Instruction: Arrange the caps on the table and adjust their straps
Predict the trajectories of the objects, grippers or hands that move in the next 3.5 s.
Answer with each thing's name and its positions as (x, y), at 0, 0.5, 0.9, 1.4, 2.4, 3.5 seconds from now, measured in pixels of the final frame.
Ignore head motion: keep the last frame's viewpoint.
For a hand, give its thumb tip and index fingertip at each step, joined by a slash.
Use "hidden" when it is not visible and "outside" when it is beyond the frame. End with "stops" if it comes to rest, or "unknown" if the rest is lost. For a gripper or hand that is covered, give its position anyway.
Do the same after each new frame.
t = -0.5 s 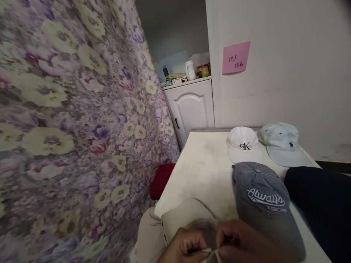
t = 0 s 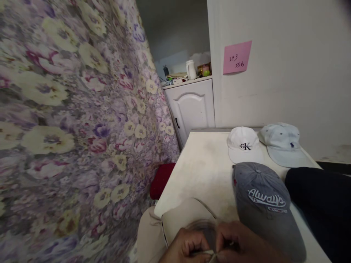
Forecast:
left hand: (218, 256)/outside (218, 256)/outside (219, 259)/outside outside (212, 257)/outside (215, 258)/outside

